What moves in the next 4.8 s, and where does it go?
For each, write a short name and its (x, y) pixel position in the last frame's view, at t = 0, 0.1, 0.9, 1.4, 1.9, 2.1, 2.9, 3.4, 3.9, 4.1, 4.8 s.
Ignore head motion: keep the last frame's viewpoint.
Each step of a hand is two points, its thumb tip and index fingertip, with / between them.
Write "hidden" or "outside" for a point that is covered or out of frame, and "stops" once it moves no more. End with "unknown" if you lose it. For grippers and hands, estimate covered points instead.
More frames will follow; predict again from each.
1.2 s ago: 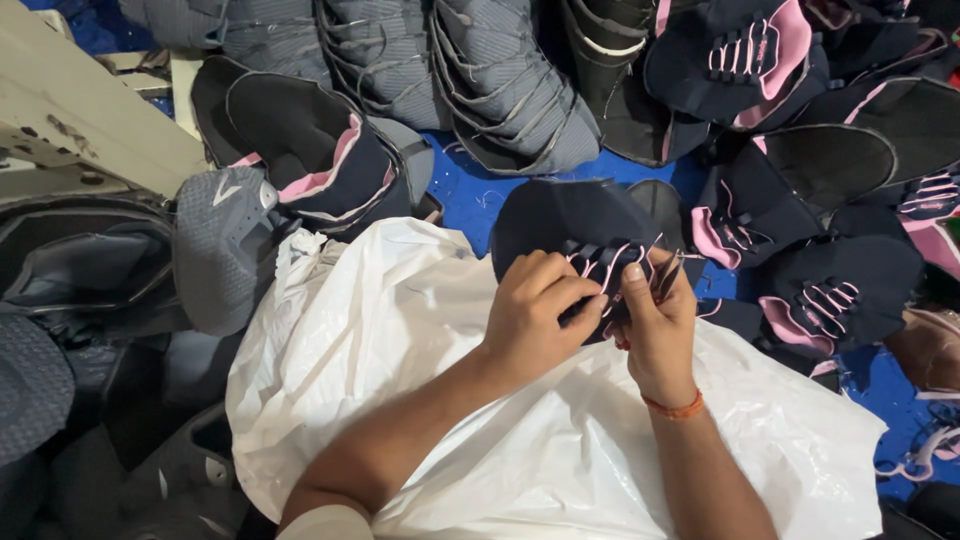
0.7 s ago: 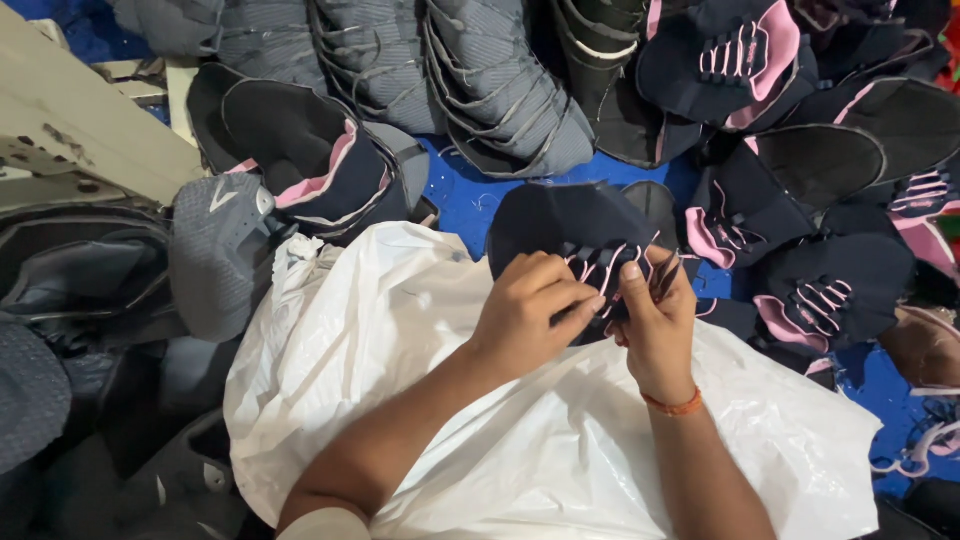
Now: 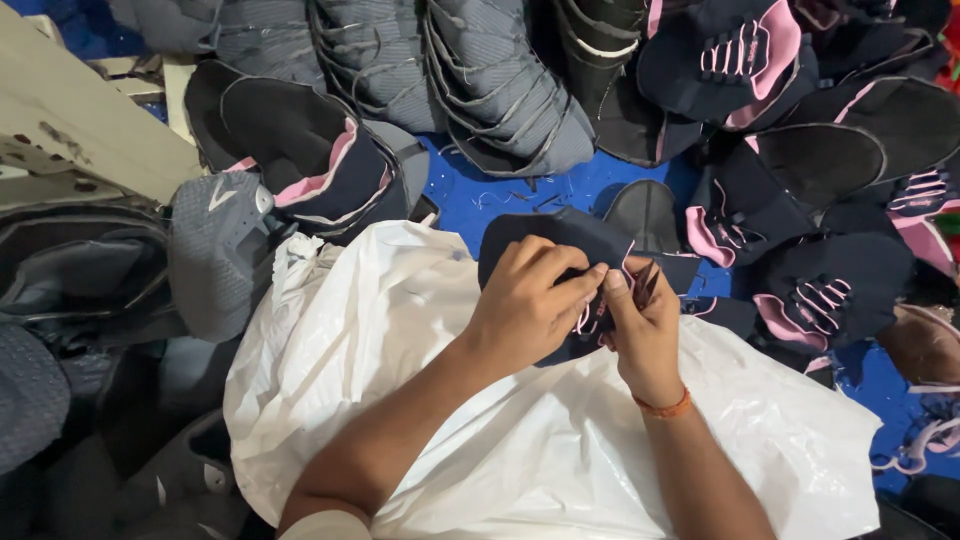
navy shoe upper with pink laces: (582, 270) (581, 270) (586, 268) (586, 265) (588, 261) (587, 259) (588, 253) (574, 253) (577, 252) (568, 260) (579, 247)
small metal thread snips: (645, 283) (646, 283) (644, 284) (663, 279) (673, 280) (680, 279) (677, 279) (653, 282) (658, 285) (639, 289) (647, 284)
left hand: (589, 294)/(603, 271) (591, 294)/(604, 271) (592, 287)/(585, 277) (589, 306)/(590, 298) (572, 279)/(568, 251) (561, 262)/(548, 251) (551, 272)/(552, 262) (533, 251)/(527, 244) (574, 277)/(563, 268) (560, 264)/(558, 261) (557, 264)/(549, 263)
right hand: (613, 273)/(605, 266) (609, 274)/(604, 267) (624, 273)/(610, 270) (641, 264)/(624, 262) (642, 270)/(638, 255) (633, 276)/(643, 252) (627, 276)/(647, 244) (606, 279)/(629, 249) (607, 281)/(625, 249) (594, 288)/(614, 253) (598, 283)/(616, 252)

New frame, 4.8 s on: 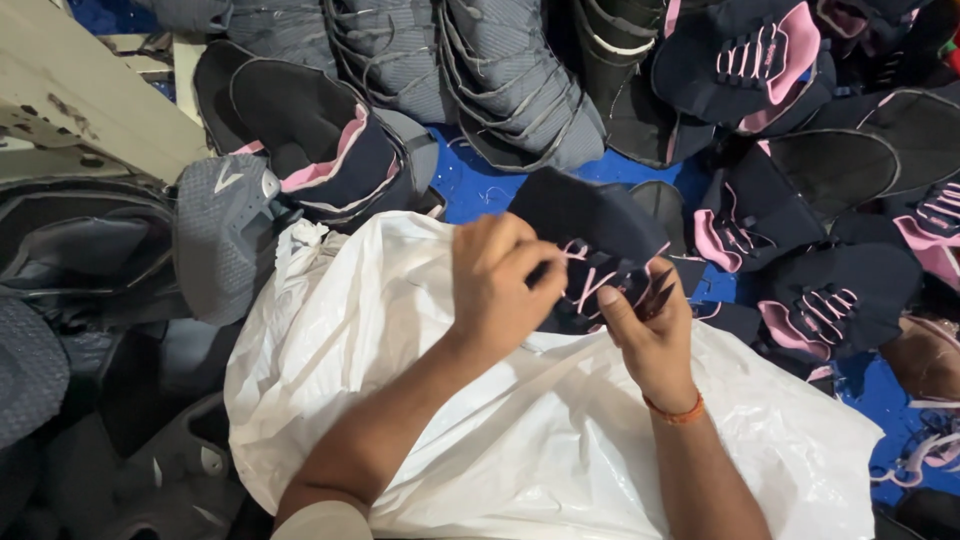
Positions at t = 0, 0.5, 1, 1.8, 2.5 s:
navy shoe upper with pink laces: (588, 252) (585, 248) (591, 248) (620, 230) (598, 240)
small metal thread snips: (654, 291) (663, 286) (676, 281) (712, 281) (732, 284)
left hand: (565, 268)/(559, 267) (602, 299)/(586, 290) (579, 268)/(575, 248) (542, 230)/(509, 187) (546, 261)/(544, 252)
right hand: (606, 289)/(624, 259) (622, 279)/(633, 252) (632, 278)/(642, 250) (670, 270)/(673, 245) (699, 270)/(709, 247)

